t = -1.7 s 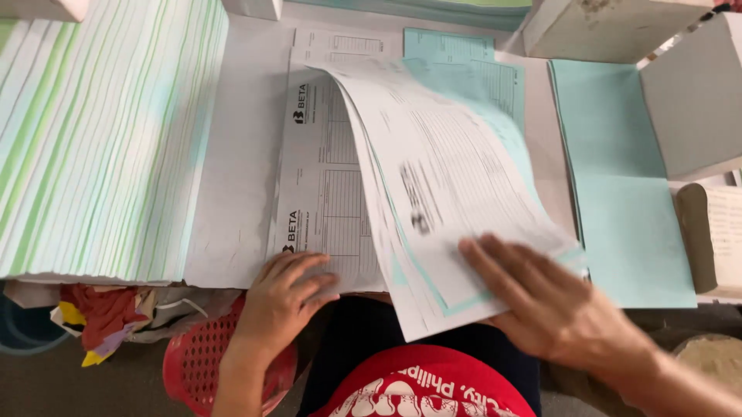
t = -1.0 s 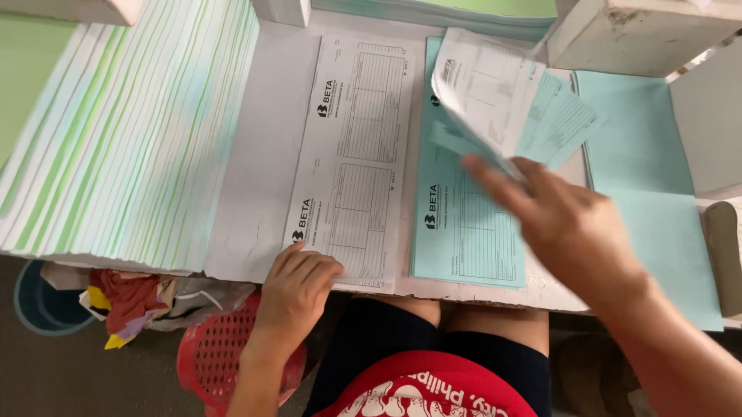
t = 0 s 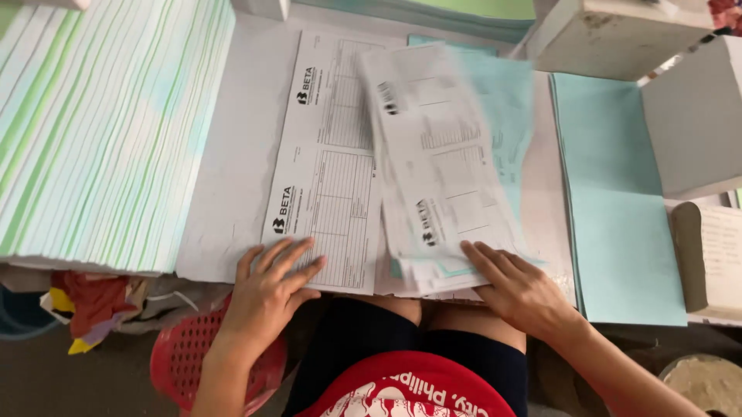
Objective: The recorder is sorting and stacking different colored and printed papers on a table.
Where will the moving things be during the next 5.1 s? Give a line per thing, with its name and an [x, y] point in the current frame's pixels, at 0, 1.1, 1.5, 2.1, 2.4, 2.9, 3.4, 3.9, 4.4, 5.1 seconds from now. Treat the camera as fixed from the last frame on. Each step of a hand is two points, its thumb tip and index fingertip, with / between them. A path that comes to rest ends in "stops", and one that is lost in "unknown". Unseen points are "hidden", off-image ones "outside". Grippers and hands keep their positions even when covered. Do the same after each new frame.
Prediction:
bundle of white and blue forms: [446, 168] [463, 181] [482, 164] [340, 165] [377, 151] [459, 178] [468, 163] [344, 157] [403, 206] [462, 180]
left hand: [316, 296]/[321, 264] [310, 280]/[307, 276] [304, 274]/[300, 269] [317, 284]/[317, 272] [327, 294]/[312, 253] [308, 285]/[311, 277] [302, 286]/[304, 280] [307, 288]/[305, 280] [316, 304]/[317, 269] [308, 294]/[312, 276]
right hand: [480, 292]/[495, 292] [485, 290]/[491, 282] [544, 233]/[549, 219] [349, 287]/[350, 272] [442, 250]/[428, 223] [479, 313]/[476, 306] [517, 233]/[518, 196] [347, 291]/[356, 270] [462, 319]/[461, 286] [477, 322]/[477, 289]

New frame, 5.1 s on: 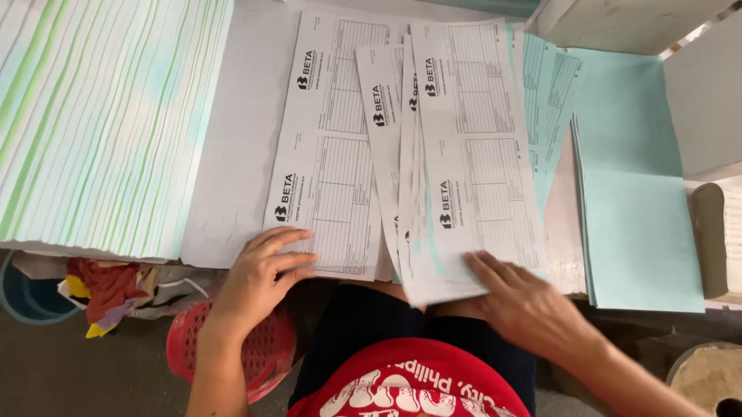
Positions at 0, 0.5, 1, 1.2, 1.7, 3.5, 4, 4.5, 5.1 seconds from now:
bundle of white and blue forms: [470, 156] [475, 156] [427, 108] [344, 115] [385, 114] [510, 46] [435, 185] [481, 195] [467, 186]
left hand: [311, 276]/[315, 258] [310, 267]/[308, 259] [309, 268]/[305, 258] [308, 265]/[307, 256] [344, 266]/[311, 223] [248, 101]/[233, 73] [269, 207]/[196, 157] [308, 221]/[253, 167] [308, 203]/[280, 158]
right hand: [483, 303]/[484, 270] [492, 278]/[512, 268] [474, 190]/[466, 153] [359, 254]/[358, 223] [445, 231]/[436, 204] unknown

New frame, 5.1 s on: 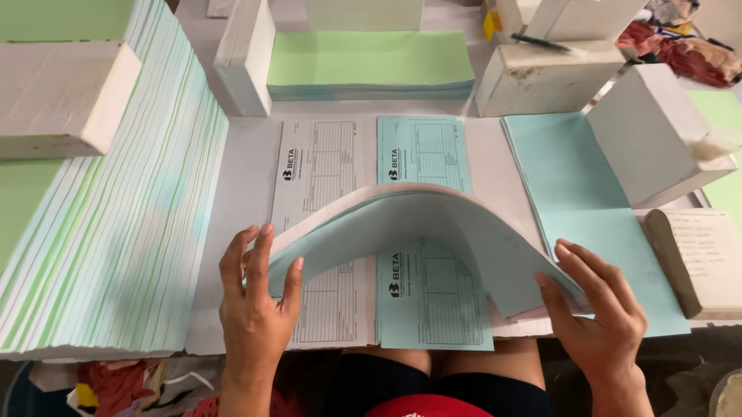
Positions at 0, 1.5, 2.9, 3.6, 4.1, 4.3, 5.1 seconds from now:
bundle of white and blue forms: [423, 226] [564, 65] [494, 94] [468, 92] [572, 171] [600, 206] [584, 213]
left hand: [300, 259]/[273, 226] [492, 82]/[486, 50] [421, 197]/[397, 161] [400, 194]/[395, 169] [522, 233]/[496, 203] [559, 240]/[541, 217] [561, 254]/[536, 208]
right hand: [546, 271]/[566, 248] [678, 35]/[650, 56] [505, 193]/[526, 176] [498, 194]/[498, 182] [630, 235]/[648, 217] [665, 251]/[697, 221] [638, 304]/[621, 292]

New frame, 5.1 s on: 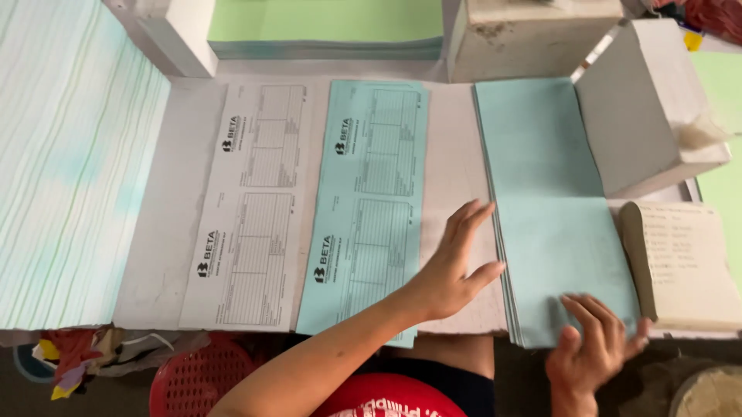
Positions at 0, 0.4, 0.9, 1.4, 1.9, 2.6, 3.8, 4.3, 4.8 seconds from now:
bundle of white and blue forms: hidden hidden hidden hidden [205, 208] [309, 202] [190, 204] [237, 229] [320, 207]
left hand: [496, 265]/[478, 205] [349, 293]/[353, 244] [339, 290]/[334, 240] [128, 278]/[125, 268] [126, 308]/[125, 299] [219, 329]/[223, 302] [205, 326]/[197, 319] [226, 336]/[224, 319] [229, 321]/[227, 317]
right hand: [579, 328]/[568, 307] [488, 289]/[493, 268] [384, 253]/[396, 214] [211, 347]/[204, 301] [199, 340]/[206, 332] [339, 341]/[327, 314] [187, 343]/[192, 317] [278, 348]/[265, 333] [355, 342]/[359, 329]

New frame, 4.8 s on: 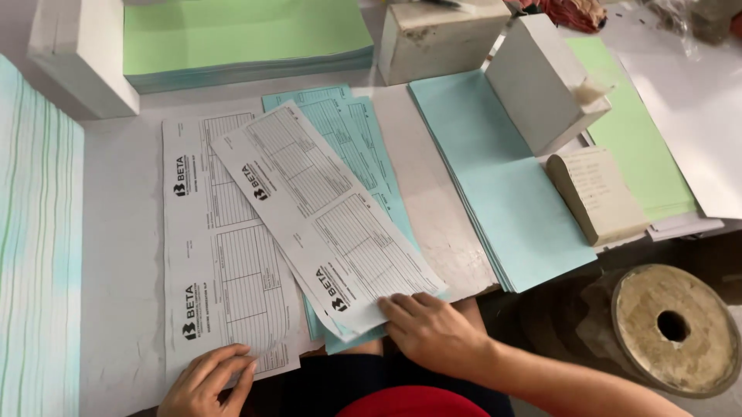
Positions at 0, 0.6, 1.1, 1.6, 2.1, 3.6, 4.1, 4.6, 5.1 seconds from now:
bundle of white and blue forms: [330, 218] [322, 195] [253, 198] [216, 191] [359, 201] [370, 205] [341, 173] [366, 195] [357, 196]
left hand: [251, 366]/[247, 363] [230, 353]/[224, 346] [248, 354]/[239, 350] [261, 383]/[228, 352] [258, 375]/[246, 372] [267, 382]/[254, 373] [267, 385]/[261, 356] [267, 385]/[261, 352] [259, 372]/[254, 365]
right hand: [398, 330]/[398, 318] [405, 284]/[410, 280] [273, 328]/[267, 303] [310, 249]/[263, 249] [417, 327]/[415, 325] [436, 269]/[426, 245] [446, 254]/[430, 251] [416, 345]/[413, 306] [423, 326]/[408, 297]

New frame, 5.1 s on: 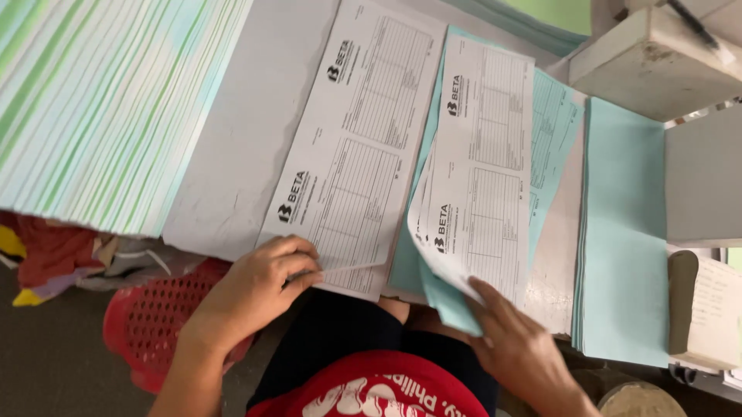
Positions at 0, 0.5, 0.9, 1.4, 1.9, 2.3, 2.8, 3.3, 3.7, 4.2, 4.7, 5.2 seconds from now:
bundle of white and blue forms: [481, 174] [487, 180] [549, 147] [361, 132] [344, 114] [459, 173] [488, 158] [564, 143] [532, 48] [330, 147] [449, 173] [466, 180]
left hand: [318, 279]/[314, 270] [318, 283]/[315, 272] [314, 277]/[313, 268] [319, 273]/[315, 264] [323, 272]/[314, 244] [307, 277]/[308, 264] [314, 280]/[288, 272] [306, 278]/[296, 271] [302, 280]/[296, 273] [312, 276]/[305, 259] [310, 285]/[311, 274] [308, 282]/[306, 277]
right hand: [472, 328]/[473, 294] [516, 280]/[520, 275] [607, 200]/[622, 155] [352, 273]/[346, 257] [441, 220]/[421, 196] [464, 341]/[482, 326] [543, 231]/[557, 189] [628, 131]/[601, 80] [530, 123]/[553, 69] [347, 282]/[336, 255] [449, 324]/[469, 322] [467, 318]/[467, 299]

